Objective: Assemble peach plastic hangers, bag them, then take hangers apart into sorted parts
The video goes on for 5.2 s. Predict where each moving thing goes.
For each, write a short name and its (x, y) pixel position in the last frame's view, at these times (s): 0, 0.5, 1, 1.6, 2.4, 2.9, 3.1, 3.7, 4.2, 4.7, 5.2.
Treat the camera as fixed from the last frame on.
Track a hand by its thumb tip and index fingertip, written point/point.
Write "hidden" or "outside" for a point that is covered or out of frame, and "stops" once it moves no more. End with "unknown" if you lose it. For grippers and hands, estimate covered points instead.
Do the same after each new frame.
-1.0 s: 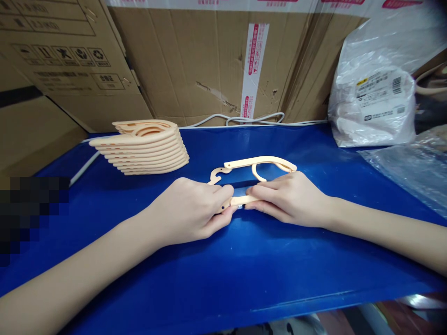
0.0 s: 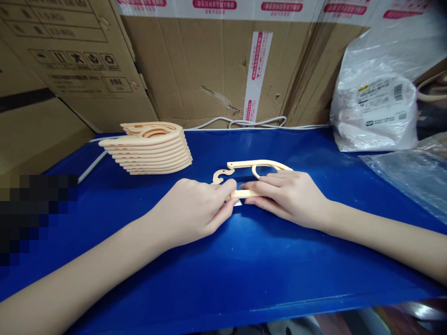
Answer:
peach folding hanger body: (260, 179) (249, 168) (251, 181) (251, 185) (251, 176) (252, 179) (253, 179) (253, 179) (253, 177) (251, 176) (249, 177)
small peach plastic hook: (227, 197) (215, 188) (216, 208) (206, 186) (223, 172) (231, 179) (235, 180) (240, 180) (243, 184) hidden hidden
left hand: (230, 197)/(224, 201) (221, 187)/(212, 193) (223, 206)/(212, 213) (212, 211)/(218, 217) (218, 189)/(226, 195) (237, 209)/(233, 203) (237, 208)/(235, 205) (238, 208)/(235, 207) (235, 207)/(242, 204) (225, 204)/(245, 204) (221, 204)/(245, 204)
right hand: (249, 199)/(247, 192) (265, 166)/(261, 164) (258, 173)/(251, 171) (255, 177)/(249, 175) (258, 170)/(252, 167) (257, 171)/(253, 167) (257, 171)/(253, 166) (258, 169)/(253, 166) (261, 165)/(254, 164) (259, 169)/(254, 166) (258, 173)/(249, 168)

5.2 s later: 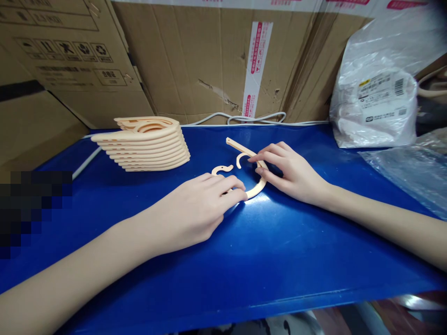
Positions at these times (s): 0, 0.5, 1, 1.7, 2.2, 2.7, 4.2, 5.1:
peach folding hanger body: (248, 173) (242, 178) (242, 182) (241, 197) (247, 203) (241, 208) (203, 193) (207, 185)
small peach plastic hook: (217, 171) (217, 171) (217, 171) (217, 171) (229, 171) (255, 154) (256, 155) (261, 172)
left hand: (219, 201)/(244, 201) (220, 195)/(247, 191) (231, 197)/(237, 191) (239, 215)/(240, 209) (235, 224)/(250, 221) (233, 192)/(224, 197) (196, 174)/(211, 175) (227, 201)/(226, 196)
right hand: (258, 169)/(249, 165) (261, 173)/(244, 172) (261, 177)/(243, 178) (253, 184)/(239, 182) (254, 169)/(239, 166) (256, 172)/(247, 167) (264, 174)/(250, 173) (262, 175)/(264, 175)

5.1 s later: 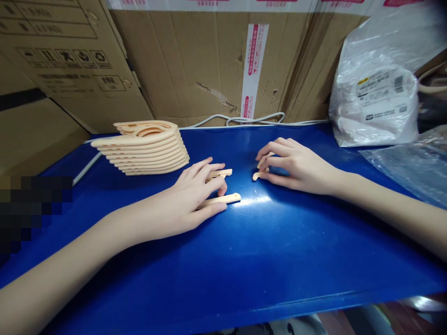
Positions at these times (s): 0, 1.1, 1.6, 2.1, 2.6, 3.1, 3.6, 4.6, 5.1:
peach folding hanger body: (206, 188) (211, 181) (211, 179) (211, 182) stops
small peach plastic hook: (259, 173) (255, 174) (257, 176) (256, 179) (259, 178) (259, 176) (259, 181) (263, 180) (272, 181)
left hand: (226, 203)/(225, 198) (232, 191)/(229, 190) (232, 188)/(229, 190) (235, 193)/(237, 190) (236, 191)/(237, 189) (235, 190)/(237, 189) (235, 192)/(235, 193) (236, 192)/(239, 188) (236, 192)/(240, 187)
right hand: (261, 176)/(263, 177) (253, 176)/(255, 176) (253, 181)/(253, 186) (246, 189)/(249, 190) (245, 186)/(258, 196) (245, 183)/(265, 197) (251, 187)/(246, 189) (250, 187)/(249, 188) (255, 186)/(264, 187)

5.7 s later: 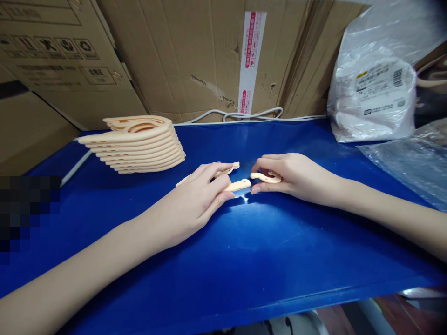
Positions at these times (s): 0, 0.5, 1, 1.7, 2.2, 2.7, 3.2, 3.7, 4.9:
peach folding hanger body: (212, 180) (213, 180) (213, 180) (213, 181) (214, 182) (214, 183) (214, 184) (214, 185) (216, 189)
small peach plastic hook: (266, 177) (268, 177) (256, 176) (260, 184) (260, 189) (260, 190) (263, 192) (265, 194) (266, 198)
left hand: (234, 192)/(235, 191) (234, 192)/(236, 191) (235, 192)/(237, 189) (236, 193)/(239, 188) (236, 195)/(237, 191) (236, 195)/(236, 193) (236, 198)/(233, 202) (236, 199)/(232, 205) (224, 186)/(228, 173)
right hand: (249, 192)/(257, 181) (254, 193)/(275, 187) (252, 175)/(263, 189) (247, 190)/(258, 197) (250, 192)/(243, 182) (250, 193)/(246, 184) (249, 193)/(248, 189) (250, 194)/(252, 194) (258, 208)/(255, 206)

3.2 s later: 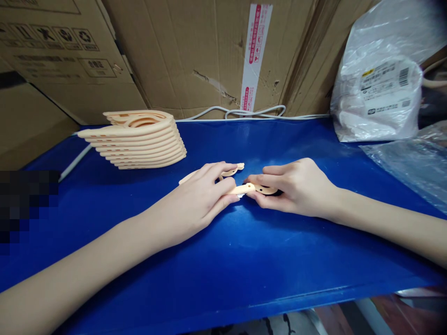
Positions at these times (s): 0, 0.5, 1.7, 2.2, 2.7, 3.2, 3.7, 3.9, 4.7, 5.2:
peach folding hanger body: (216, 181) (216, 183) (218, 187) (220, 187) (221, 185) (221, 187) (219, 193) (218, 193) (219, 189) (219, 186)
small peach plastic hook: (265, 190) (267, 192) (268, 196) (266, 194) (248, 180) (244, 184) (236, 199) (234, 203) (236, 200) hidden
left hand: (238, 195)/(234, 200) (239, 197)/(234, 203) (226, 184)/(230, 171) (229, 185)/(231, 173) (229, 183)/(233, 167) (228, 184)/(233, 167) (228, 186)/(230, 172) (227, 188)/(229, 174) (230, 191)/(230, 180) (232, 192)/(234, 181)
right hand: (252, 191)/(250, 187) (253, 192)/(254, 192) (260, 206)/(258, 204) (268, 202)/(260, 206) (265, 196)/(249, 192) (259, 208)/(246, 196) (259, 217)/(237, 207) (261, 216)/(236, 211) (260, 206)/(235, 205) (254, 197)/(235, 199)

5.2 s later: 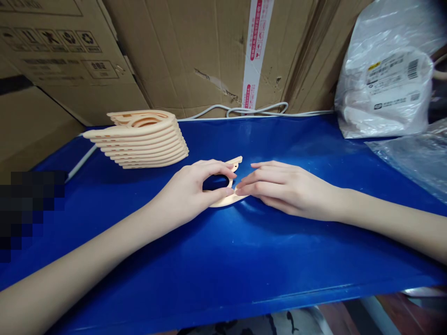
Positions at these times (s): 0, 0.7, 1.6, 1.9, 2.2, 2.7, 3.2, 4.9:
peach folding hanger body: (222, 184) (221, 184) (228, 193) (228, 192) (241, 191) (244, 187) (242, 173) hidden
small peach plastic hook: (233, 170) (233, 171) (225, 174) (226, 172) (244, 173) (227, 176) (224, 164) hidden
small peach plastic hook: hidden hidden (240, 189) (240, 188) (227, 180) (225, 192) (223, 180) hidden
left hand: (235, 190)/(237, 179) (233, 189)/(239, 180) (204, 172)/(228, 172) (218, 175)/(228, 172) (220, 184)/(235, 165) (236, 206)/(238, 162) (239, 195)/(235, 153) unknown
right hand: (257, 195)/(238, 197) (256, 195)/(237, 199) (260, 182)/(246, 180) (255, 191)/(245, 182) (252, 197)/(243, 169) (256, 215)/(234, 177) (258, 161)/(260, 168) (256, 191)/(240, 164)

